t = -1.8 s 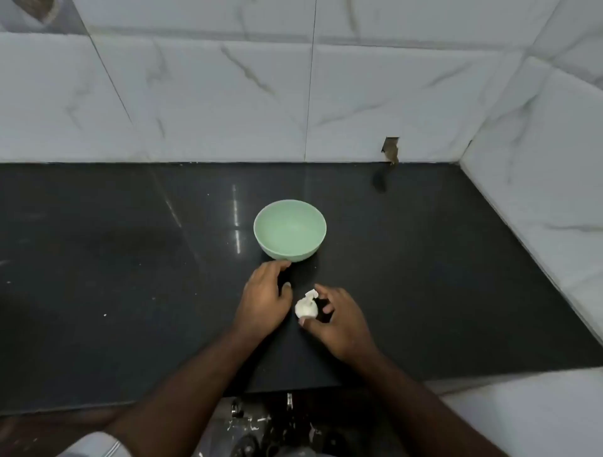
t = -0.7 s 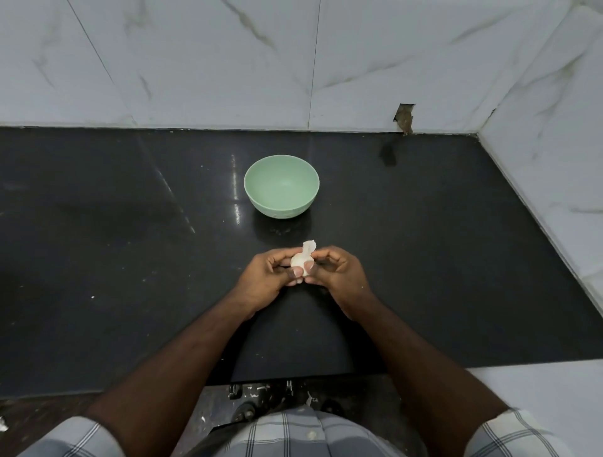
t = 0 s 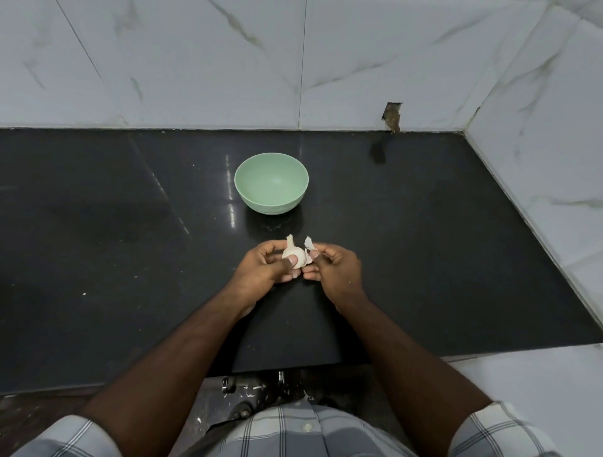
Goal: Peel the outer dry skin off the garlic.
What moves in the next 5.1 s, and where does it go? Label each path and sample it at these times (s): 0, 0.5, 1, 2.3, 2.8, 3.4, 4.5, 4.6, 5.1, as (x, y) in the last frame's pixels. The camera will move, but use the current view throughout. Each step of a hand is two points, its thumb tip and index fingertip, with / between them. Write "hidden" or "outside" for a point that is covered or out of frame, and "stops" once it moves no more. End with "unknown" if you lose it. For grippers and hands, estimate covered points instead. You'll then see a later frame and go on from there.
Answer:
papery white garlic skin: (309, 245) (330, 249) stops
right hand: (315, 254)/(306, 247) (301, 268)/(305, 248) (331, 262)/(324, 251) (301, 255)/(304, 259) (301, 260)/(298, 255) (327, 256)/(329, 233) (303, 255)/(301, 256) (305, 256)/(302, 257) (310, 258)/(306, 241)

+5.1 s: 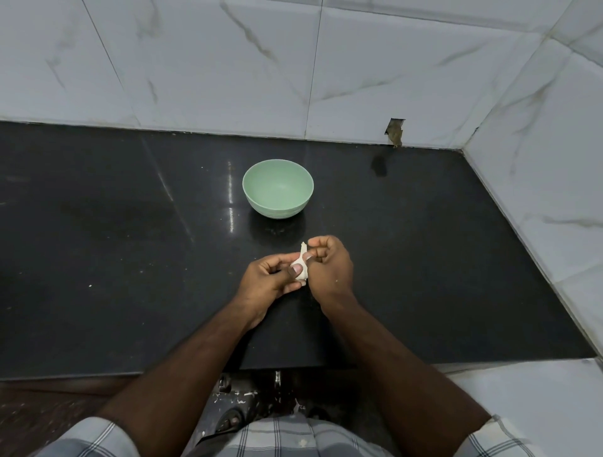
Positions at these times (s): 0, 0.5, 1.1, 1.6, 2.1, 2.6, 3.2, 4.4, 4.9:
white garlic bulb: (301, 269) (301, 267) (299, 268) (303, 268) (295, 260) (298, 260) (295, 259) (322, 259) (292, 263)
left hand: (300, 267)/(303, 257) (295, 264)/(302, 257) (292, 266)/(300, 257) (303, 270)/(300, 258) (291, 259)/(295, 255) (291, 263)/(298, 248) (296, 269)/(297, 250) (312, 267)/(312, 242) (294, 271)/(293, 255)
right hand: (312, 262)/(309, 245) (304, 250)/(307, 231) (310, 259)/(307, 239) (307, 250)/(317, 238) (320, 260)/(311, 252) (302, 261)/(304, 248) (325, 254)/(320, 243) (325, 257)/(322, 249) (296, 270)/(294, 252)

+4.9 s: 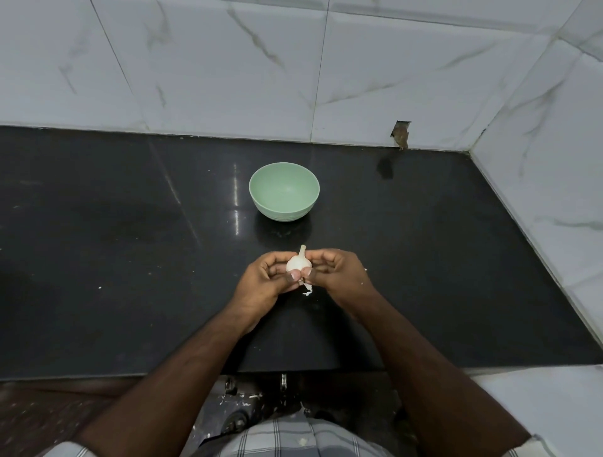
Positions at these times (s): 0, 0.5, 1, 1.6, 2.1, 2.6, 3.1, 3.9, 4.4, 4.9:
left hand: (300, 274)/(300, 258) (296, 279)/(294, 266) (292, 277)/(291, 264) (289, 277)/(290, 260) (290, 276)/(292, 261) (286, 272)/(290, 256) (291, 276)/(292, 258) (287, 277)/(289, 259) (299, 271)/(297, 256) (295, 269)/(294, 256)
right hand: (303, 273)/(300, 255) (291, 281)/(295, 266) (289, 276)/(290, 264) (293, 265)/(285, 254) (295, 260)/(300, 266) (286, 275)/(288, 259) (297, 263)/(295, 262) (303, 263)/(294, 252) (298, 260)/(300, 257) (333, 272)/(321, 237)

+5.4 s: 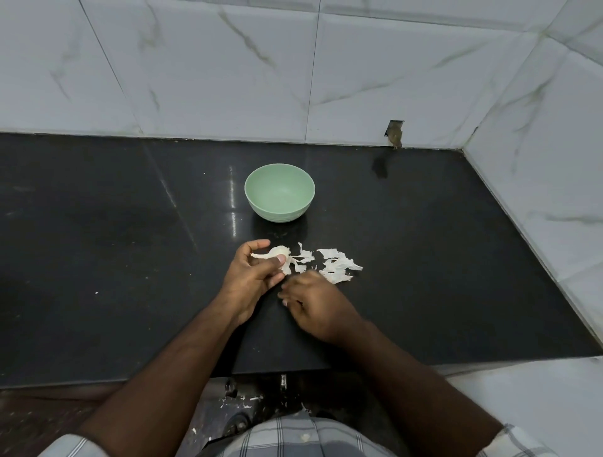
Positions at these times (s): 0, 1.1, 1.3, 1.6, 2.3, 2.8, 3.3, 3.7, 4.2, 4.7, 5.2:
white garlic bulb: (279, 256) (282, 261) (284, 263) (287, 261) (286, 264) (286, 264) (288, 266) (284, 264) (273, 267) (263, 273) (259, 279)
left hand: (284, 257)/(274, 245) (277, 257)/(283, 253) (280, 257)/(286, 255) (282, 255)/(291, 254) (289, 274)/(285, 251) (285, 273)/(287, 251) (289, 275)/(290, 256) (282, 269)/(285, 253) (268, 272)/(276, 259) (284, 278)/(282, 266) (281, 271)/(279, 270)
right hand: (289, 299)/(283, 297) (314, 258)/(309, 255) (317, 270)/(313, 258) (292, 268)/(290, 253) (287, 270)/(288, 248) (286, 272)/(290, 257) (289, 270)/(293, 262) (301, 265)/(287, 257) (290, 272)/(288, 258) (288, 274)/(288, 254) (280, 279)/(285, 272)

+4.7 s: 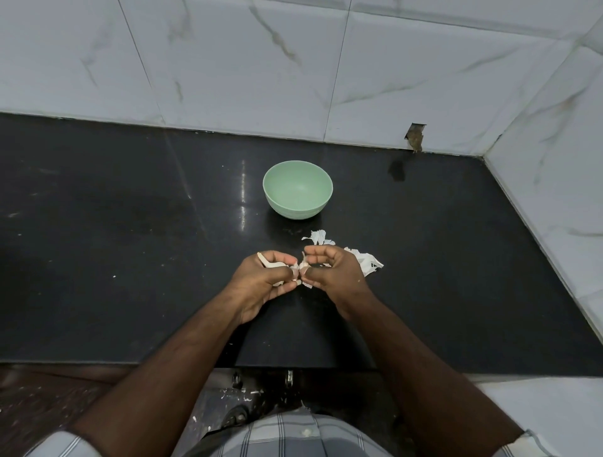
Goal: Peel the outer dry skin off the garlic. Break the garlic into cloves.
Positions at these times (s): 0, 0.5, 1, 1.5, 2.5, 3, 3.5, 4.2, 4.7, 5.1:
white garlic bulb: (278, 269) (274, 275) (296, 259) (303, 270) (266, 277) (273, 273) (264, 275) (249, 268) (264, 259) (286, 258)
papery white garlic skin: (366, 262) (366, 262) (366, 262) (366, 262) (366, 262) (366, 262) (366, 262) (366, 262) (366, 262) (379, 260)
garlic clove with thin stem: (303, 269) (303, 270) (341, 266) (324, 265) (291, 267) (295, 268) (284, 264) (271, 255) (281, 268) (299, 270)
left hand: (298, 275)/(297, 263) (296, 268)/(294, 267) (321, 262)/(318, 262) (320, 258)/(325, 253) (285, 266)/(289, 261) (295, 264)/(294, 263) (285, 260)/(284, 261) (266, 252)/(268, 257) (279, 264)/(278, 269) (296, 264)/(297, 270)
right hand: (302, 271)/(304, 252) (295, 276)/(300, 269) (340, 267)/(340, 258) (322, 264)/(320, 259) (293, 268)/(293, 263) (300, 268)/(300, 258) (292, 266)/(291, 257) (305, 268)/(299, 264) (300, 259)/(301, 247) (326, 271)/(325, 257)

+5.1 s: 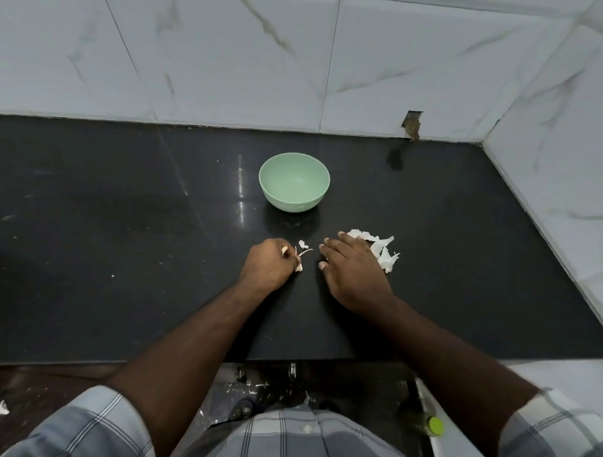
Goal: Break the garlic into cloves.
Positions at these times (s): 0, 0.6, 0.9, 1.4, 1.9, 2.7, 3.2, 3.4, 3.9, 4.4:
white garlic bulb: (285, 252) (277, 253) (266, 264) (270, 273) (298, 265) (300, 266) (303, 267) (302, 266) (303, 269) (307, 271)
garlic clove with thin stem: (298, 264) (296, 268) (287, 273) (287, 273) hidden hidden hidden hidden hidden hidden
left hand: (295, 258)/(296, 264) (297, 262)/(296, 268) (286, 252)/(283, 258) (273, 276)/(279, 257) (295, 264)/(296, 253) (301, 258)/(298, 256) (302, 262)/(308, 255) (300, 259)/(307, 253) (305, 273)/(311, 251) (319, 279)/(314, 265)
right hand: (325, 263)/(324, 250) (332, 273)/(325, 263) (304, 281)/(300, 267) (292, 272)/(291, 261) (310, 269)/(311, 253) (349, 262)/(341, 255) (307, 271)/(310, 266) (312, 265)/(308, 261) (310, 270)/(310, 261) (314, 262)/(315, 268)

